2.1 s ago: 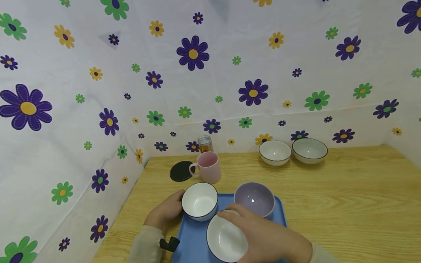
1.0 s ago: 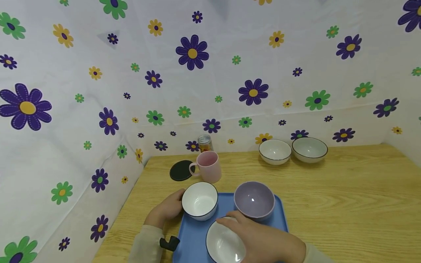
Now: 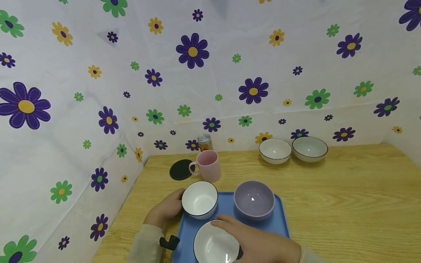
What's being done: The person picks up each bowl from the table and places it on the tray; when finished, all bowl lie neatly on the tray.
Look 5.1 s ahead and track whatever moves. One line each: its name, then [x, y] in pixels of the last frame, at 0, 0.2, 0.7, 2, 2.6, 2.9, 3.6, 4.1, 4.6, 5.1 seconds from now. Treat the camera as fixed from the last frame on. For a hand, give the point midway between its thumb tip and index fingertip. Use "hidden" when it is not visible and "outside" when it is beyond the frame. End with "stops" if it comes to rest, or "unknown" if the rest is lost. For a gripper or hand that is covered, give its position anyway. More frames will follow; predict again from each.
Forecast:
white bowl with dark rim: [216, 243] [213, 242] [208, 243] stops
right hand: [216, 239] [217, 235] [217, 236] [229, 220] [253, 183] [265, 172] [272, 169] [270, 172] [273, 171] [277, 165]

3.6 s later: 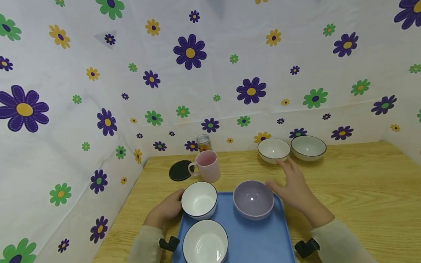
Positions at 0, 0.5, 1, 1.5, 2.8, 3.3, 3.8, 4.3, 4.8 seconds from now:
right hand: [271, 169] [269, 172] [272, 171] [276, 165] [276, 150] stops

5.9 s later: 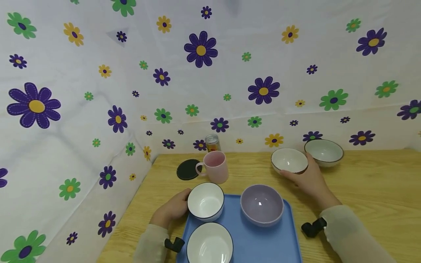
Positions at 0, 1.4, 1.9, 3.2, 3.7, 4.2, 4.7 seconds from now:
cream bowl with scalloped rim: [289, 161] [309, 190] [312, 197] [276, 237] [264, 251] [263, 252] [259, 252]
right hand: [292, 159] [313, 188] [315, 193] [281, 227] [266, 242] [265, 243] [262, 243]

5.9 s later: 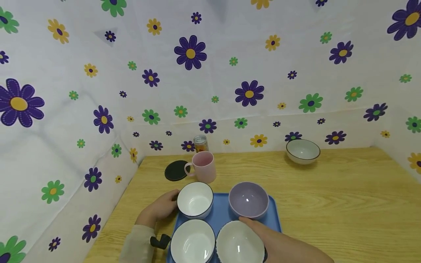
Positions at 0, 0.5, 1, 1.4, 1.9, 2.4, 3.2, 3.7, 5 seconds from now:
purple bowl: [249, 201] [249, 201] [249, 201] [249, 201] [244, 197] [242, 198] [234, 199] stops
right hand: [242, 236] [239, 238] [236, 235] [238, 233] [239, 230] [251, 223] [259, 198] [288, 171] [310, 151]

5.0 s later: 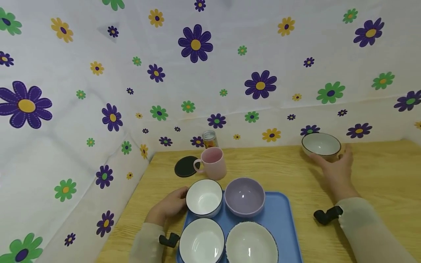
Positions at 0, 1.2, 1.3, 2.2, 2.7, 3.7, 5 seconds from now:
pale green bowl with brown rim: [321, 146] [321, 148] [321, 149] [312, 161] [304, 171] [296, 188] [288, 203]
right hand: [329, 147] [323, 147] [321, 148] [314, 160] [309, 169] [302, 185] [293, 200]

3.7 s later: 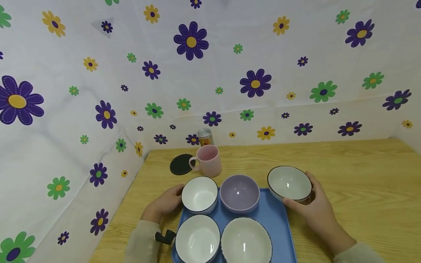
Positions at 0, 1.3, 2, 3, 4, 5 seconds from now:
pale green bowl with brown rim: [289, 184] [282, 199] [280, 207] [278, 210] stops
right hand: [295, 182] [287, 196] [286, 204] [283, 207] stops

